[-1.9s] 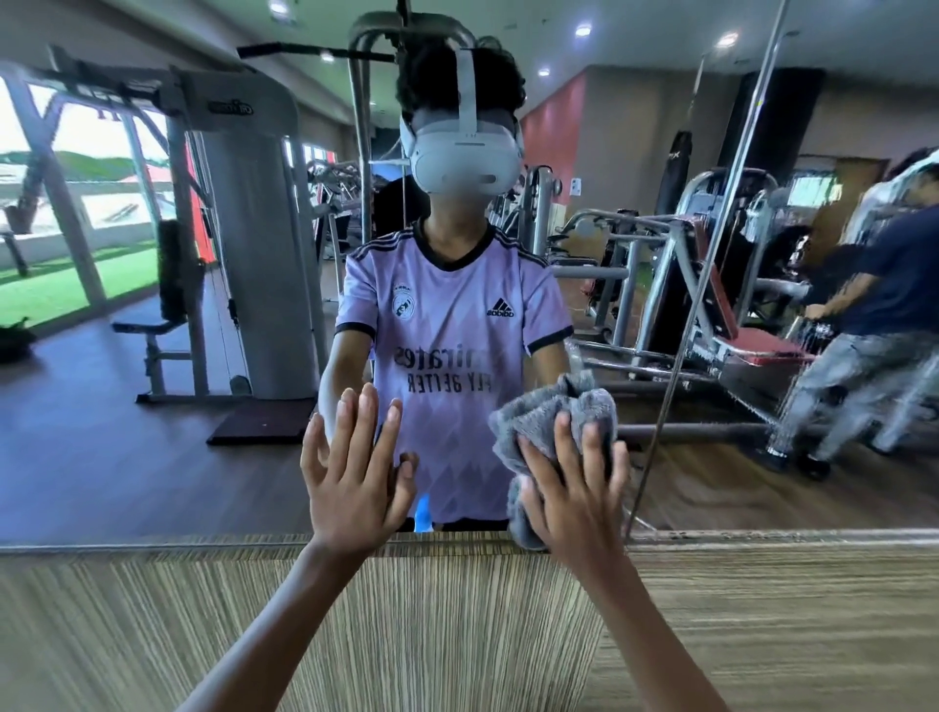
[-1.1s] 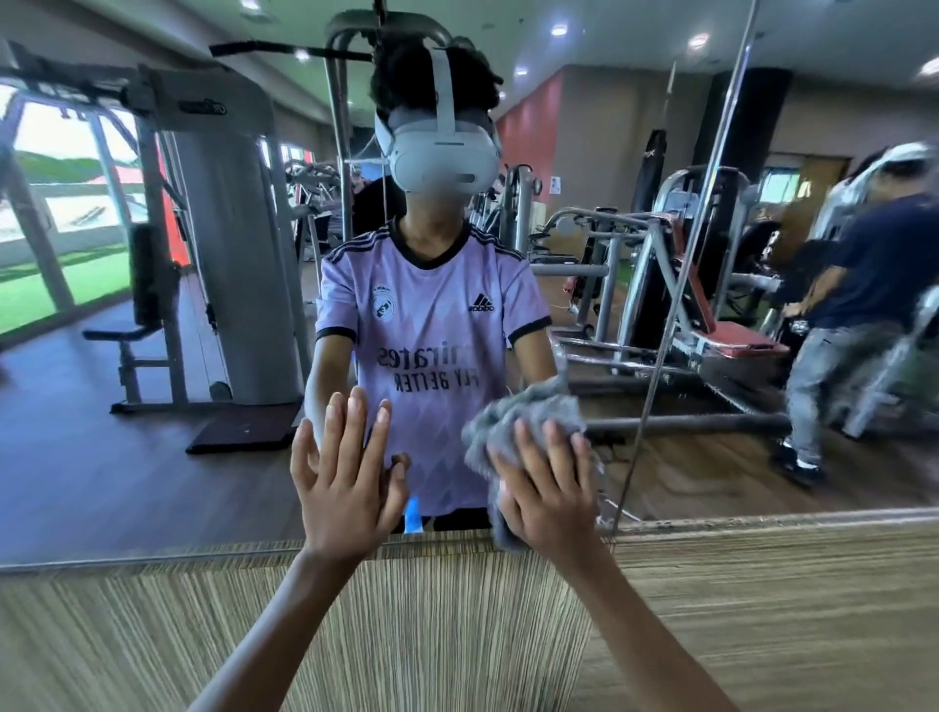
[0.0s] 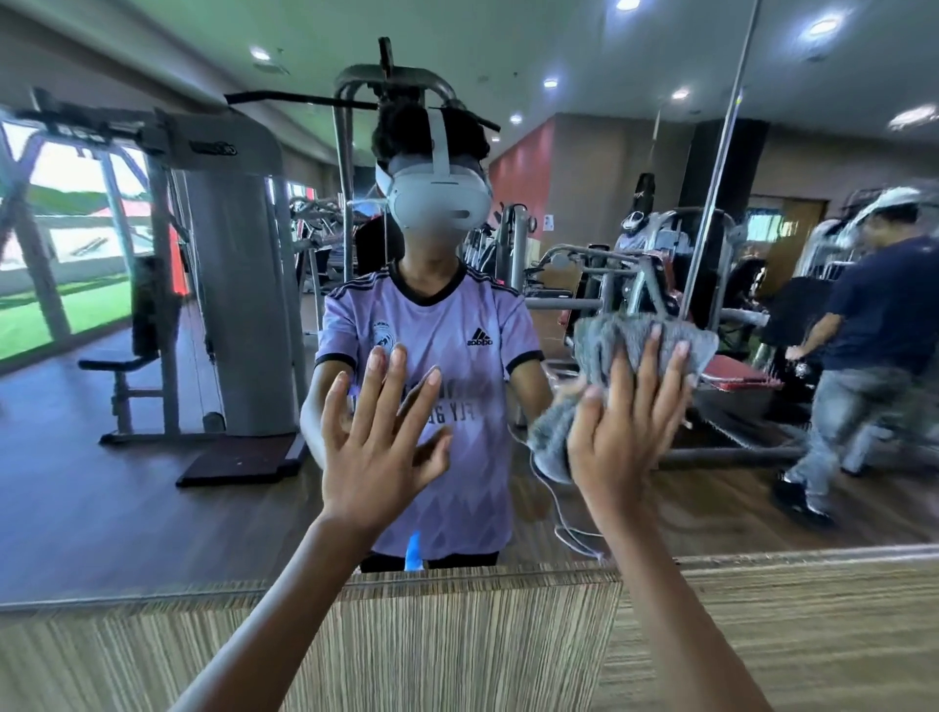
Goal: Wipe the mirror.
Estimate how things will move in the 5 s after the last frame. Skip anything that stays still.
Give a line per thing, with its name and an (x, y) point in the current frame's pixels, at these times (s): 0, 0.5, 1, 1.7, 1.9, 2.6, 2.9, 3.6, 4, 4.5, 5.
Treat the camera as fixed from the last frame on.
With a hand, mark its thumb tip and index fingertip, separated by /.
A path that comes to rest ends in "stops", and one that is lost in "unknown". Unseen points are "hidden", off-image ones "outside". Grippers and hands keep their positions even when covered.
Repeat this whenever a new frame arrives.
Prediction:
gray cleaning cloth: (624, 374) (577, 362) (553, 395) (639, 290) (595, 379) (623, 254) (664, 273) (577, 236) (629, 179) (528, 193) (595, 58)
left hand: (441, 418)/(424, 366) (436, 421)/(422, 373) (431, 423)/(423, 372) (455, 366)/(448, 304) (457, 338)/(452, 277) (453, 342)/(443, 279) (449, 340)/(441, 276) (448, 284)/(444, 206) (442, 261)/(432, 188) (446, 243)/(424, 171) (402, 92)/(385, 4)
right hand: (593, 381)/(619, 331) (553, 366)/(576, 315) (540, 431)/(535, 381) (613, 286)/(648, 237) (574, 402)/(573, 349) (573, 269)/(598, 208) (623, 284)/(642, 219) (552, 271)/(557, 208) (587, 215)/(607, 145) (502, 221)/(502, 136) (572, 99)/(591, 7)

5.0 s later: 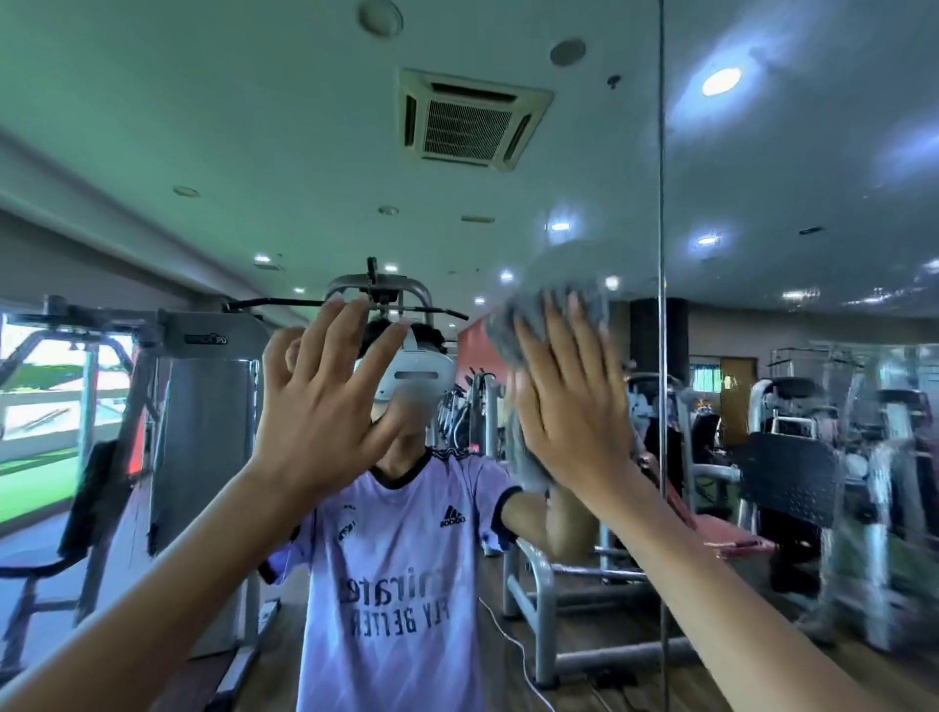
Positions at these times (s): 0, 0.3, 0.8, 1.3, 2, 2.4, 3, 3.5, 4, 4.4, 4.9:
gray cleaning cloth: (552, 349) (578, 252) (589, 223) (572, 216) (608, 188) (543, 128) (615, 52) (616, 63) (463, 58) outside outside
left hand: (401, 378)/(389, 316) (443, 301)/(436, 231) (431, 245)/(431, 178) (425, 242)/(420, 177) (445, 151)/(438, 71) (437, 119)/(418, 39) (439, 118)/(422, 29) (434, 118)/(414, 29) (367, 152)/(378, 89) (233, 105)/(242, 38) (184, 92)/(193, 29)
right hand: (537, 376)/(544, 317) (557, 243)/(583, 200) (553, 236)/(571, 180) (547, 211)/(559, 154) (605, 165)/(610, 116) (555, 111)/(540, 53) (595, 21)/outside (610, 43)/outside (452, 55)/(440, 6) outside outside

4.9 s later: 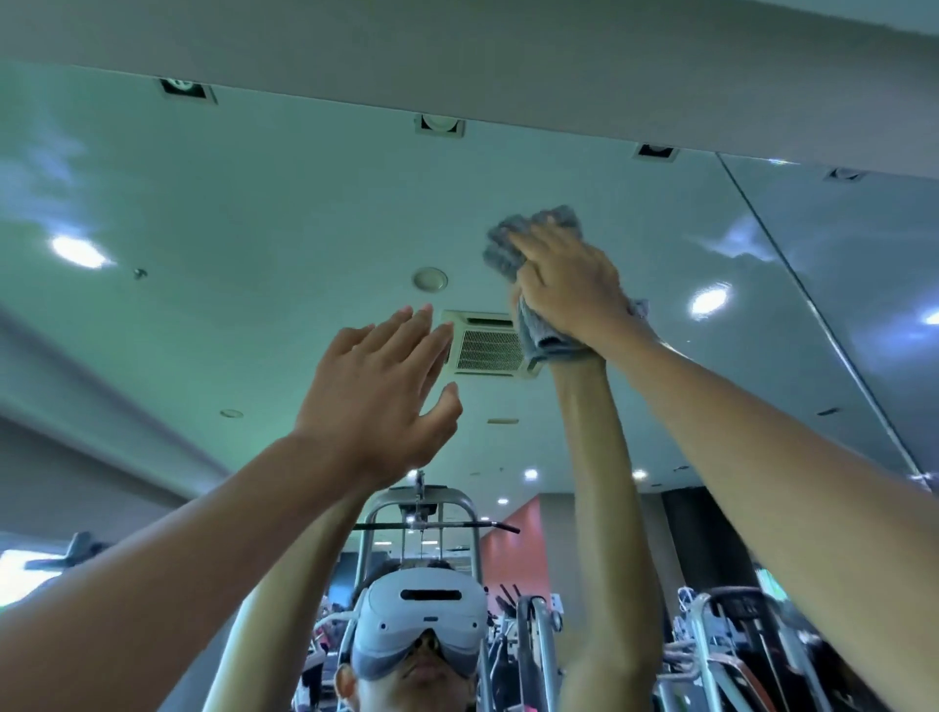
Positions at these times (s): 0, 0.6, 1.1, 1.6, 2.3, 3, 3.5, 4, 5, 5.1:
gray cleaning cloth: (546, 276) (541, 329) (480, 307) (473, 306) (391, 232) outside outside outside (172, 306) (213, 309)
left hand: (448, 383)/(438, 328) (439, 388)/(439, 323) (393, 389)/(385, 332) (334, 380)/(335, 329) outside outside outside outside outside (11, 461)/(36, 359)
right hand: (522, 262)/(505, 231) (525, 328)/(496, 294) (475, 296)/(452, 265) (449, 298)/(424, 266) (324, 206)/(347, 187) outside outside outside (114, 292)/(120, 238) (165, 293)/(171, 240)

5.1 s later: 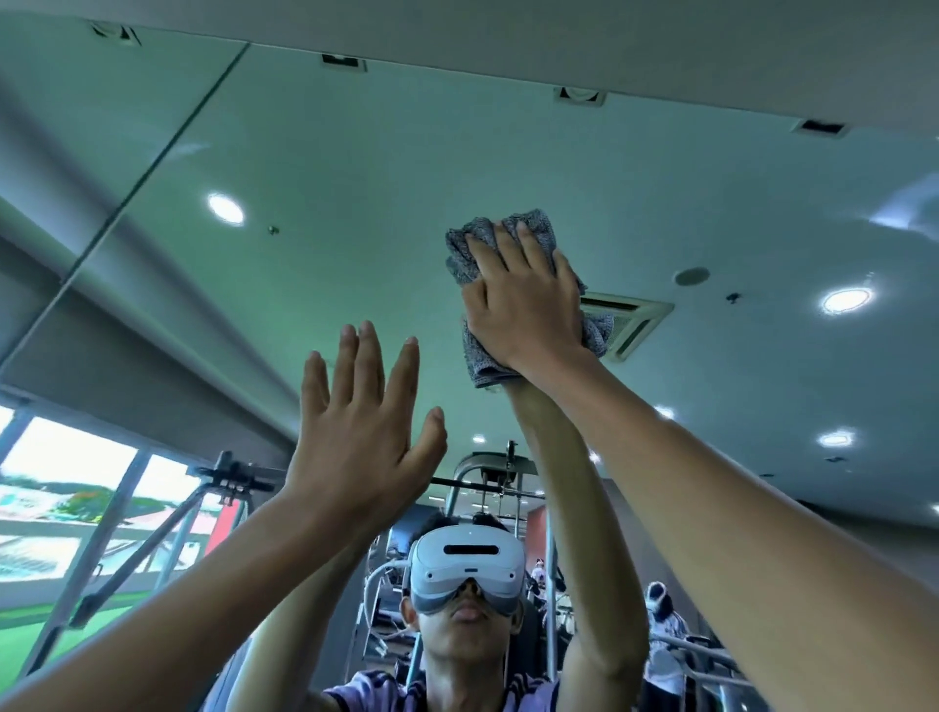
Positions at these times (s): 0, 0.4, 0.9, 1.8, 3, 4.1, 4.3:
gray cleaning cloth: (515, 291) (682, 310) outside outside (713, 343) (418, 307) (279, 343)
left hand: (446, 409)/(416, 326) (637, 422)/(590, 336) (786, 452)/(726, 370) (907, 516)/(844, 433) (512, 471)/(508, 395) (228, 479)/(249, 403) (134, 477)/(154, 403)
right hand: (487, 275)/(484, 227) (663, 292)/(654, 247) outside/(935, 283) outside (659, 339)/(652, 294) (384, 300)/(389, 261) (243, 360)/(235, 322)

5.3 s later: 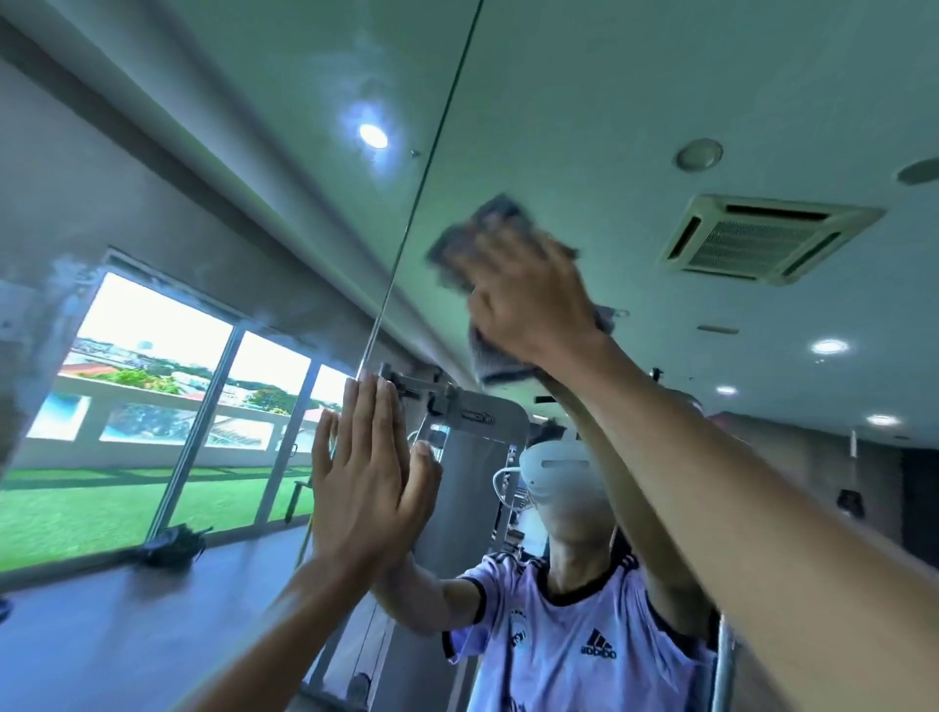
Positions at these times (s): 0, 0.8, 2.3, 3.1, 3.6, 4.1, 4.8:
gray cleaning cloth: (502, 282) (850, 344) outside outside outside outside (936, 442)
left hand: (415, 442)/(377, 382) (631, 526)/(606, 444) outside outside outside outside (659, 520)/(649, 444)
right hand: (477, 291)/(457, 249) (846, 366)/(804, 308) outside outside outside outside (911, 468)/(881, 387)

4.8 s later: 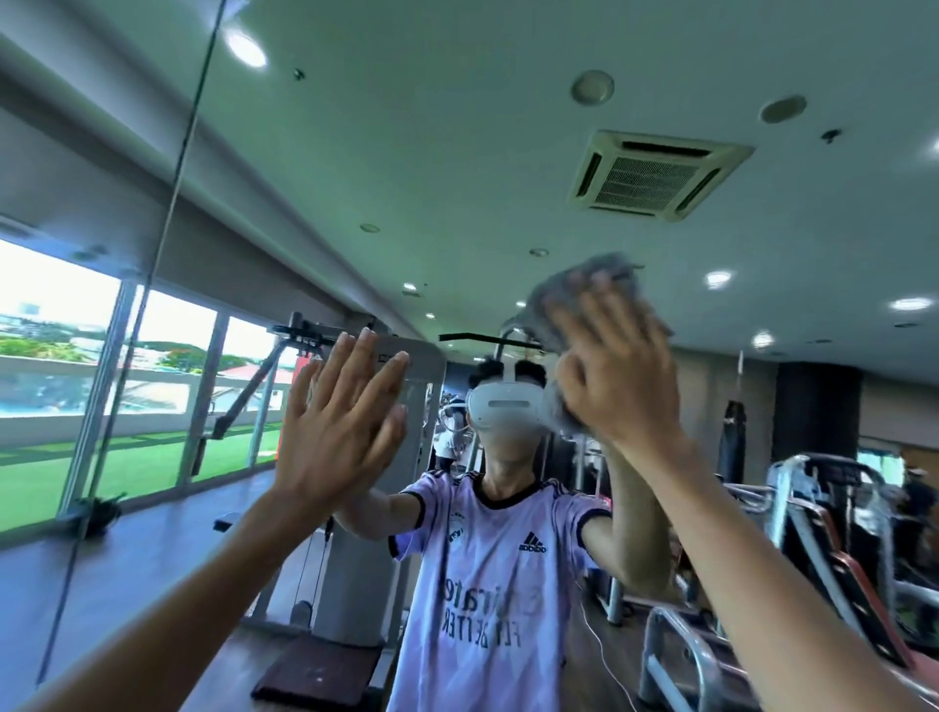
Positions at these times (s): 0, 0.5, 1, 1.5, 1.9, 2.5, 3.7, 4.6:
gray cleaning cloth: (584, 330) (505, 290) (317, 301) (166, 363) (159, 393) (358, 319) (773, 439) outside
left hand: (394, 407)/(392, 349) (285, 407)/(283, 352) (205, 413)/(198, 362) (157, 446)/(150, 394) (158, 481)/(146, 428) (245, 482)/(202, 431) (595, 524)/(535, 454) (823, 528)/(795, 449)
right hand: (568, 351)/(555, 292) (471, 307)/(486, 255) (276, 328)/(282, 273) (167, 379)/(151, 342) (177, 420)/(147, 388) (359, 344)/(345, 295) (788, 459)/(752, 403) outside

